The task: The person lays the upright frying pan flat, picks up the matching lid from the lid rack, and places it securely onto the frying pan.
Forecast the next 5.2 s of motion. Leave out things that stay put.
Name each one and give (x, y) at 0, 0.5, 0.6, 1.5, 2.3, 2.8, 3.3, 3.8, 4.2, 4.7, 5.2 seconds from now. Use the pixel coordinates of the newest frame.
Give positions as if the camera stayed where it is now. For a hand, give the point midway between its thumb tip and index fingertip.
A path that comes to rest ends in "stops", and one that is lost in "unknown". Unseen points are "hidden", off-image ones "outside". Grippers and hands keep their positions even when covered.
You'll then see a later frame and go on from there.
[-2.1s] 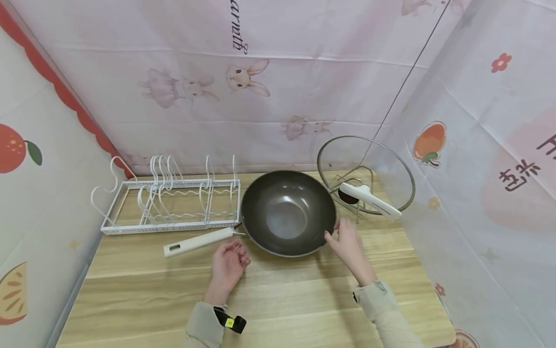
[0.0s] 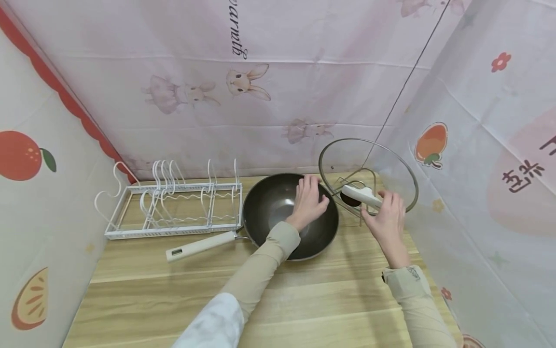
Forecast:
glass pan lid with white handle: (368, 179) (368, 179) (368, 179) (369, 178) (369, 177) (374, 172) (383, 161) (389, 155) (398, 150) (402, 148) (397, 148)
left hand: (318, 189) (328, 190) (330, 190) (340, 193) (340, 192) (341, 190) (341, 191) (342, 191) (343, 190) (347, 194) (339, 201)
right hand: (367, 200) (367, 202) (367, 202) (365, 204) (365, 199) (368, 195) (373, 192) (378, 186) (384, 186) (386, 188) (381, 191)

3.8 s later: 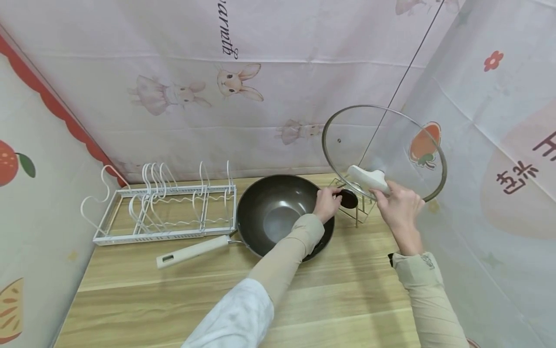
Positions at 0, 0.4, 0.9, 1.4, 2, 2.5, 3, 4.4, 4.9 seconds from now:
glass pan lid with white handle: (384, 156) (392, 151) (397, 149) (391, 150) (380, 152) (371, 154) (363, 158) (330, 158) (318, 159)
left hand: (337, 192) (338, 191) (342, 195) (333, 202) (303, 218) (267, 235) (228, 239) (215, 240) (214, 240)
right hand: (373, 188) (379, 187) (381, 190) (376, 193) (367, 198) (358, 199) (353, 204) (337, 204) (328, 202)

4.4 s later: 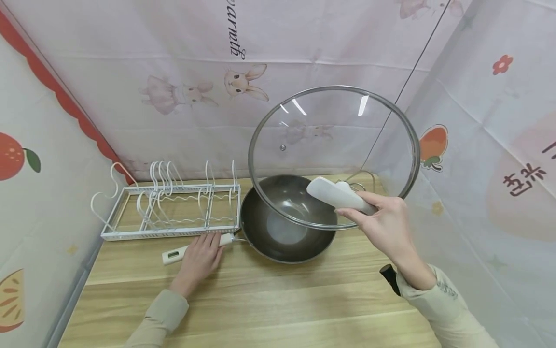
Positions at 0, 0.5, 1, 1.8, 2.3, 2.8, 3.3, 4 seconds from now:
glass pan lid with white handle: (334, 159) (322, 159) (314, 168) (304, 187) (300, 198) (296, 208) (293, 212) (289, 216)
right hand: (340, 205) (332, 203) (326, 202) (317, 203) (309, 208) (304, 216) (300, 219) (296, 221)

